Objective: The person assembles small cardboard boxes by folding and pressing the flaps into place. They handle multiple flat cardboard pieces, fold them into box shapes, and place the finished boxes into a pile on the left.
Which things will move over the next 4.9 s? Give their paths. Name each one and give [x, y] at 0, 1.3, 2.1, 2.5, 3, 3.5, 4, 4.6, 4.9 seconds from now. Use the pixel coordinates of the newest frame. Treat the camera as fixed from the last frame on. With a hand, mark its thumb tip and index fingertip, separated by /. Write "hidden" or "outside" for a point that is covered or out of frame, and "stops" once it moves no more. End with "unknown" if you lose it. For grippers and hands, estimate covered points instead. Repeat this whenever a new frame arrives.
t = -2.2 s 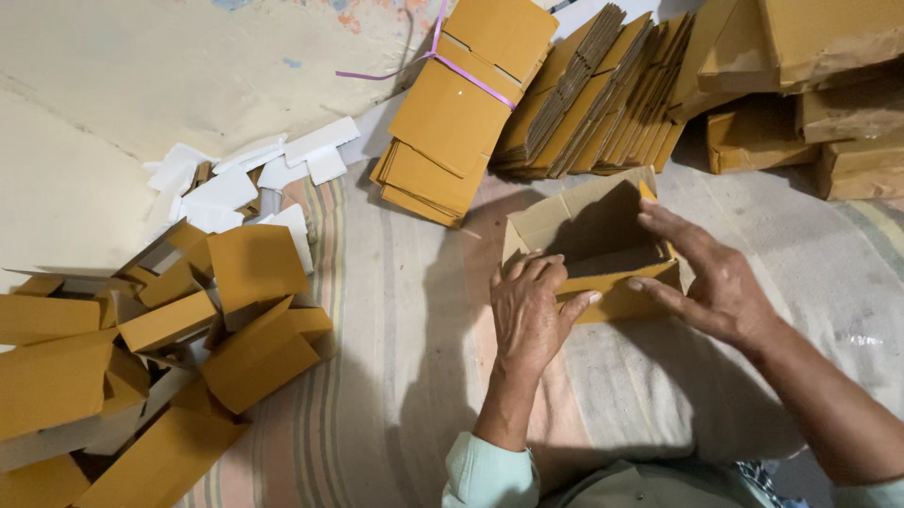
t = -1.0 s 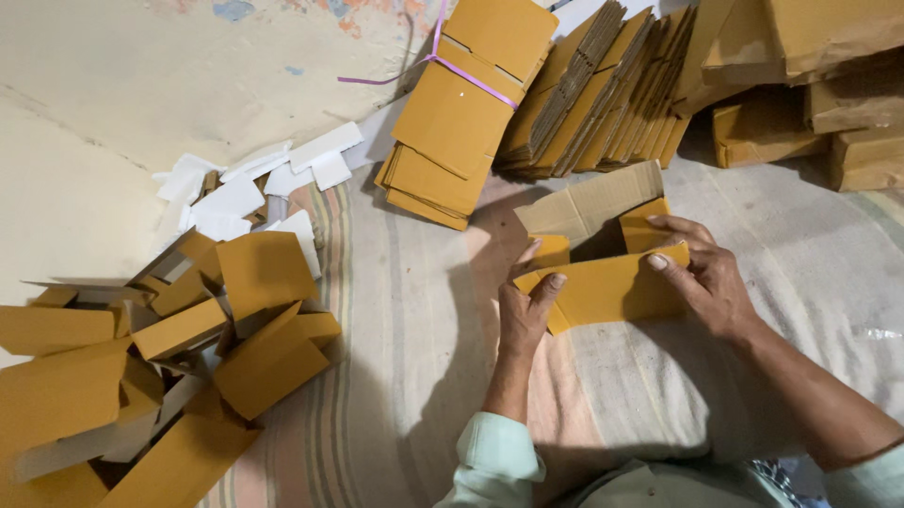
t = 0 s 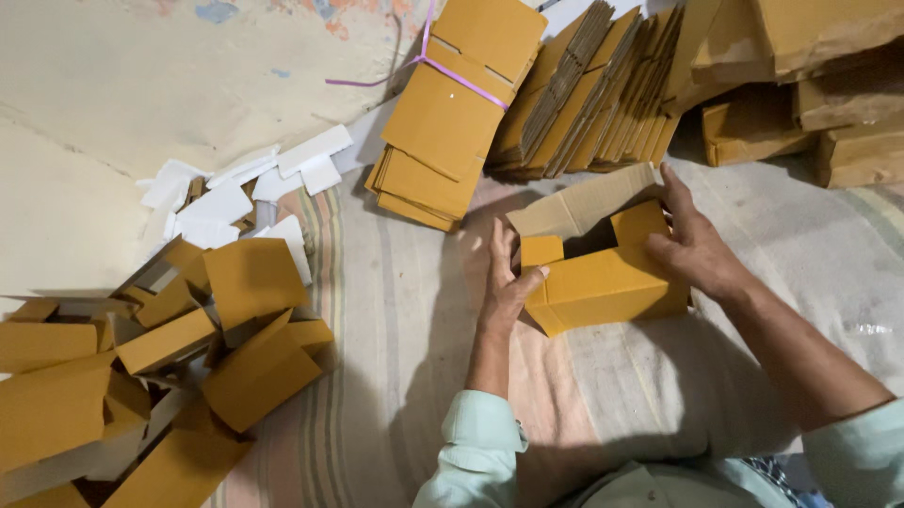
small brown cardboard box: [599, 264] [602, 274] [595, 281] [606, 281] [610, 279] [595, 284] [609, 277] stops
left hand: [542, 268]/[502, 219] [562, 270]/[543, 225] [537, 272]/[521, 249] [524, 277]/[514, 256] [518, 277]/[513, 256] [530, 277]/[516, 256] [620, 215]/[605, 222] [590, 210]/[590, 243] [571, 222]/[567, 258]
right hand: [649, 246]/[665, 167] [613, 264]/[604, 218] [603, 255]/[610, 210] [560, 262]/[561, 224] [516, 269]/[522, 222] [589, 211]/[605, 175] [618, 195]/[646, 205] [624, 224]/[628, 214] [617, 217]/[625, 215]

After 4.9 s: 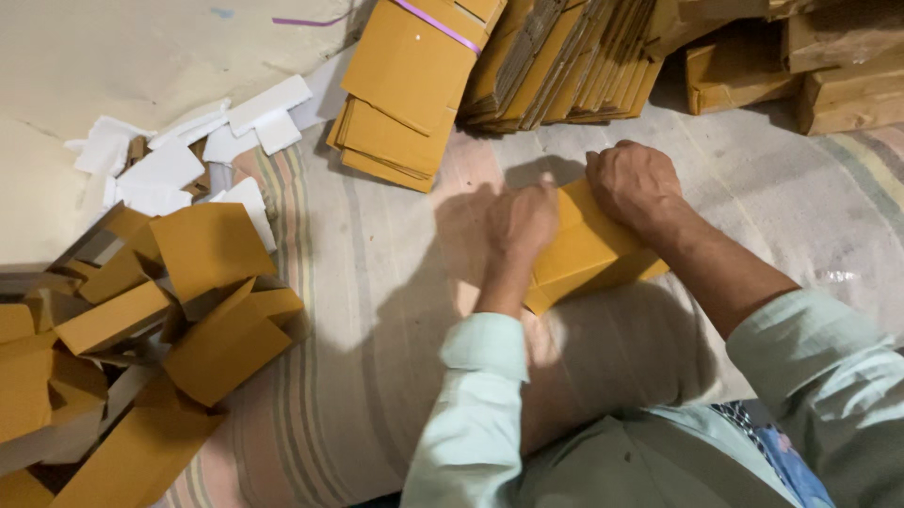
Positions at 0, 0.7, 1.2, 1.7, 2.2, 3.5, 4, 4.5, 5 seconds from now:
left hand: [548, 176]/[543, 216] [547, 177]/[544, 212] [557, 229]/[550, 190] [536, 223]/[517, 188] [531, 218]/[518, 188] [535, 220]/[521, 189] [537, 223]/[523, 191] [538, 220]/[521, 192] [533, 212]/[515, 200]
right hand: [596, 170]/[604, 168] [598, 169]/[607, 171] [575, 167]/[598, 156] [570, 179]/[577, 135] [555, 297]/[550, 228] [586, 170]/[592, 156] [615, 230]/[644, 170] [571, 196]/[584, 173] [573, 191]/[595, 181]

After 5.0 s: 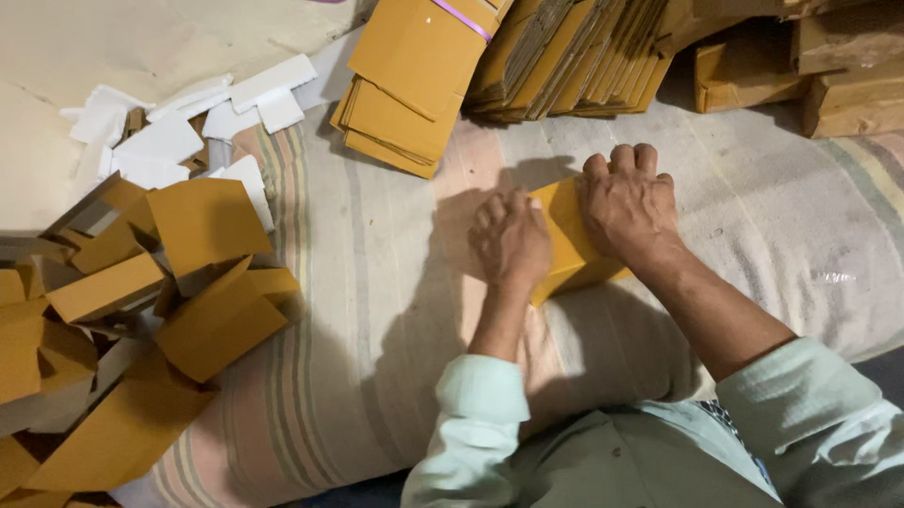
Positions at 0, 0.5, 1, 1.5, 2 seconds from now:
left hand: [537, 202]/[519, 190] [559, 194]/[533, 193] [550, 197]/[518, 201] [567, 184]/[557, 182] [542, 183]/[530, 192]
right hand: [578, 182]/[600, 175] [567, 193]/[606, 175] [580, 188]/[616, 173] [577, 181]/[604, 172] [558, 185]/[577, 173]

